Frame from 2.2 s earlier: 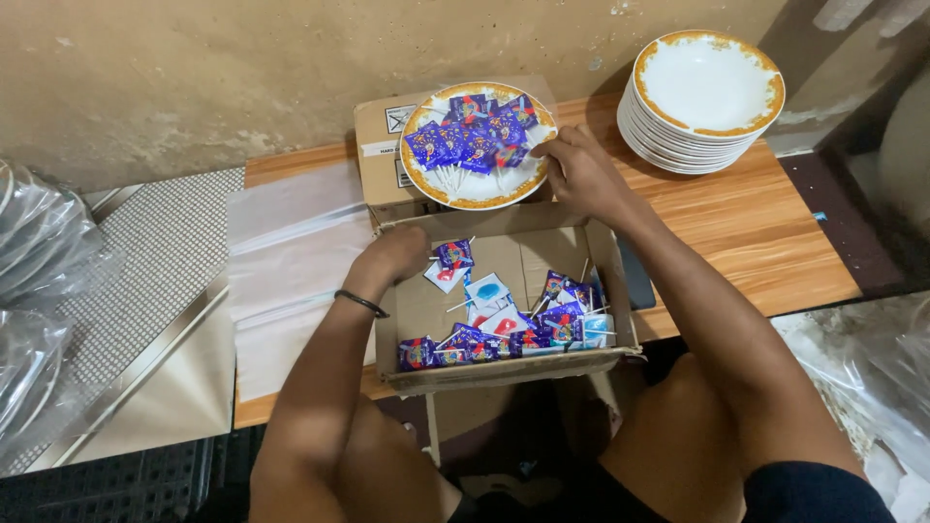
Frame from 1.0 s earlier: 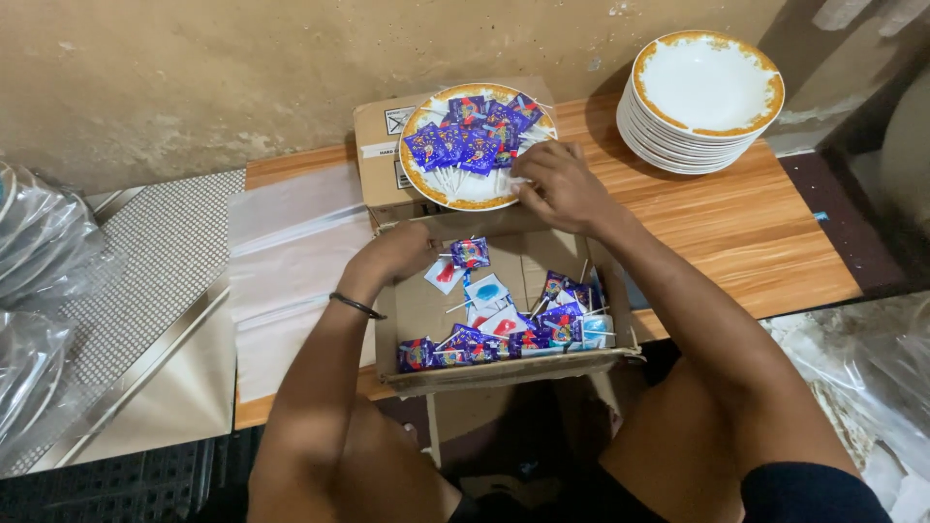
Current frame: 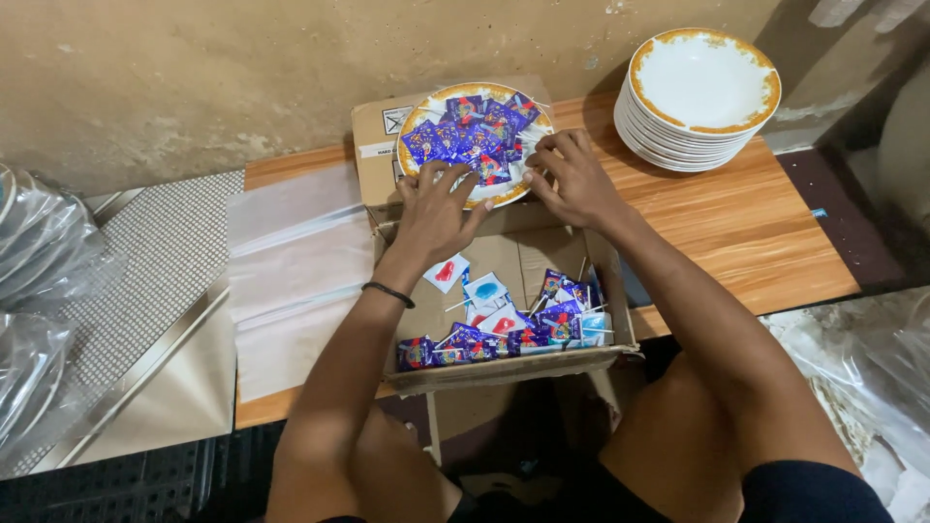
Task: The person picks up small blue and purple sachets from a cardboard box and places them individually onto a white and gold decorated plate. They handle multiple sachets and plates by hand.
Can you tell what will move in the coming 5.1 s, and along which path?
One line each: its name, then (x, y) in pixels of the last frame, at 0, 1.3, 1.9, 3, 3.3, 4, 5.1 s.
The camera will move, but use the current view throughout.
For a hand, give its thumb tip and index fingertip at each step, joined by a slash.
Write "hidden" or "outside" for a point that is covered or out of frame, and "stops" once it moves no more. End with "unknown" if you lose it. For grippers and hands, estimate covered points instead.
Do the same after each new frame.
purple lollipop sachet: (491, 170) (472, 175) (472, 175) (472, 175) (472, 175) hidden hidden
white sachet with red lollipop: (446, 272) (446, 299) (459, 295) (488, 258) (509, 238) (474, 178) (478, 179)
purple and white sachet with blue lollipop: (487, 292) hidden (517, 148) (492, 149) stops
left hand: (487, 203)/(477, 181) (443, 269)/(451, 266) (435, 259)/(435, 268) (450, 264)/(446, 265) (470, 247)/(470, 246) (457, 208)/(452, 185) (502, 350)/(508, 293)
right hand: (525, 174)/(533, 165) (474, 316)/(472, 306) (534, 161)/(533, 151) (530, 189)/(526, 162) (522, 195)/(515, 164) (534, 188)/(530, 167) (528, 335)/(528, 305)

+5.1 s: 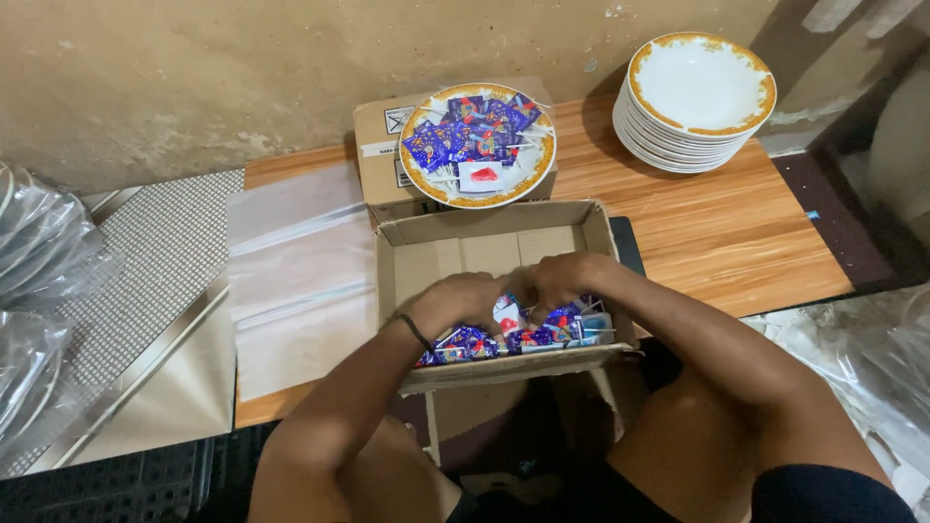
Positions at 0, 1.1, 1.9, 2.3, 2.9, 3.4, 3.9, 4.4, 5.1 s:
purple lollipop sachet: (507, 311) (477, 232) (488, 158) (475, 159) (496, 123) stops
purple lollipop sachet: hidden (453, 251) (459, 253) (459, 253) (459, 253) (463, 256) (474, 175) (476, 154) (468, 168)
left hand: (504, 348)/(509, 291) (420, 249)/(418, 257) (426, 251)/(422, 261) (430, 249)/(422, 257) (432, 247)/(426, 260) (436, 245)/(434, 252) (442, 189)/(437, 171) (476, 219)/(459, 174) (442, 263)/(429, 262)
right hand: (529, 333)/(529, 304) (521, 225)/(515, 229) (538, 166)/(524, 162) (517, 193)/(508, 174) (505, 181)/(515, 161) (508, 180)/(517, 153) (516, 184)/(516, 154) (511, 191)/(512, 159) (502, 284)/(510, 274)

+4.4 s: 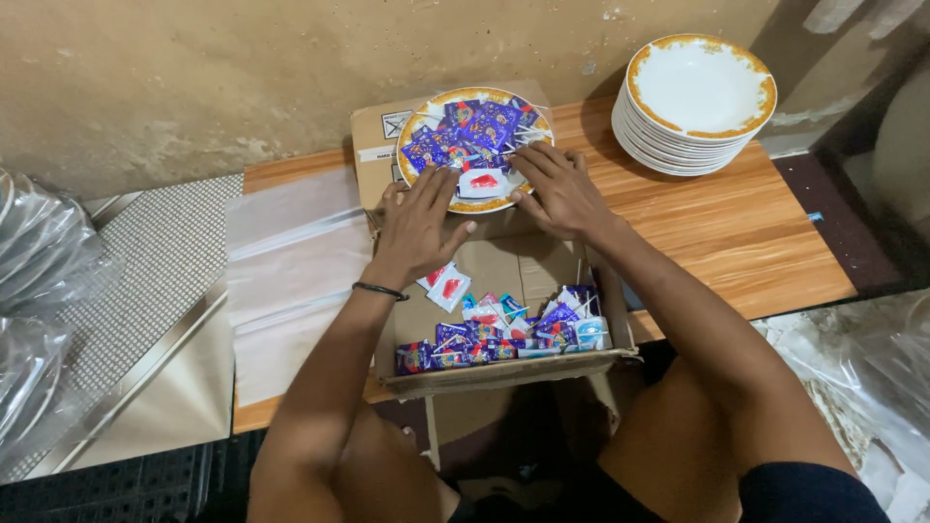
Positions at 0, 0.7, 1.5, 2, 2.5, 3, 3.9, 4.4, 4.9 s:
purple lollipop sachet: (474, 160) (462, 181) stops
purple and white sachet with red lollipop: hidden hidden (480, 307) (501, 267) (515, 161) (512, 161) (486, 160) stops
purple and white sachet with red lollipop: (432, 276) (439, 266) (445, 271) (446, 265) (446, 263) (448, 267) (444, 249) (440, 250) (434, 241)
left hand: (476, 224)/(459, 178) (441, 267)/(429, 266) (442, 286)/(434, 279) (445, 276)/(434, 273) (442, 265)/(430, 272) (439, 287)/(434, 251) (425, 255)/(423, 262) (431, 259)/(424, 252) (435, 251)/(438, 242)
right hand: (511, 195)/(512, 163) (502, 289)/(510, 279) (499, 306)/(489, 295) (518, 240)/(515, 238) (545, 175)/(545, 170) (545, 165)/(541, 158) (518, 187)/(511, 169) (524, 189)/(523, 153) (549, 193)/(547, 163)

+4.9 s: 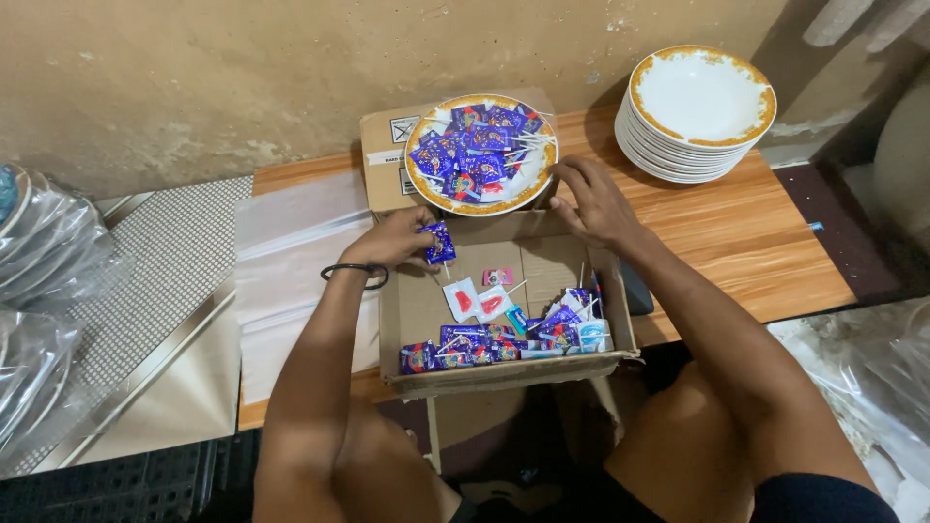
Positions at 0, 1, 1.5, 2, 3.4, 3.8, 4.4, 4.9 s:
purple and white sachet with red lollipop: (437, 243) (439, 175) (443, 178) (436, 175) (453, 162) (451, 154) stops
left hand: (438, 253)/(441, 244) (423, 201)/(428, 190) (424, 205)/(427, 194) (418, 194)/(419, 189) (461, 206)/(444, 179) (466, 212)/(444, 174) (433, 257)/(420, 259) (438, 263)/(426, 263)
right hand: (550, 198)/(549, 168) (542, 203)/(545, 166) (542, 204)/(545, 166) (537, 204)/(542, 166) (536, 205)/(541, 166) (534, 206)/(540, 166) (518, 287)/(512, 278) (512, 285)/(524, 279)

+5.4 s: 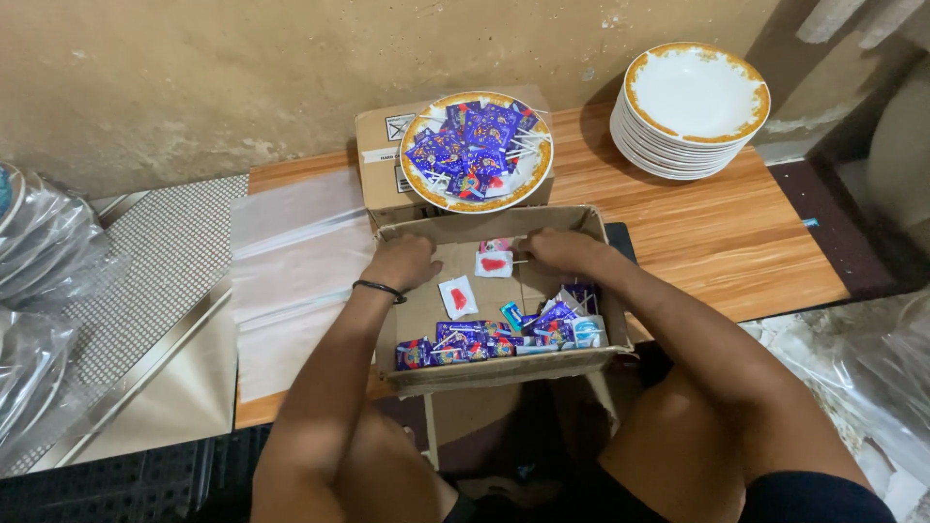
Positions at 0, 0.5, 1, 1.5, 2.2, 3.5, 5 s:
white sachet with red lollipop: (494, 263) (478, 213) (509, 158) (503, 135) (498, 123) stops
left hand: (438, 264)/(429, 253) (442, 264)/(430, 256) (443, 262)/(431, 253) (440, 261)/(431, 250) (437, 259)/(427, 255) (446, 339)/(448, 324) (441, 195)/(430, 146)
right hand: (530, 260)/(531, 258) (524, 209)/(524, 203) (541, 176)/(545, 170) (531, 162)/(529, 152) (523, 172)/(518, 158) (526, 217)/(541, 216) (520, 220)/(542, 217)

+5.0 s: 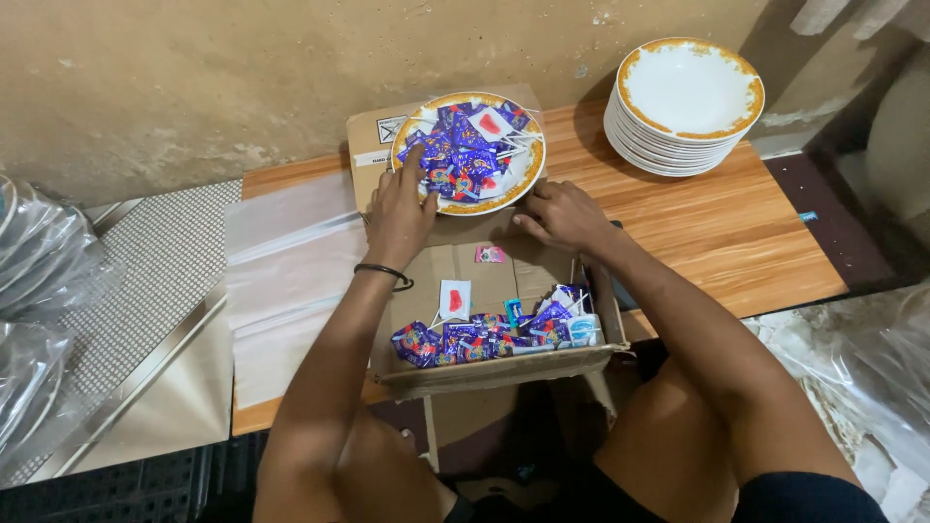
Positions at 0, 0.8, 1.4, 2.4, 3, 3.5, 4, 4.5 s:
left hand: (432, 198)/(419, 148) (467, 234)/(441, 188) (480, 221)/(444, 176) (478, 231)/(454, 185) (427, 304)/(414, 301) (426, 323)/(424, 310) (427, 274)/(427, 275) (413, 251)/(413, 258)
right hand: (512, 220)/(534, 217) (513, 221)/(533, 215) (513, 220)/(528, 211) (514, 223)/(531, 214) (516, 252)/(528, 247) (534, 317)/(534, 305) (548, 297)/(555, 288) (548, 303)/(548, 298)

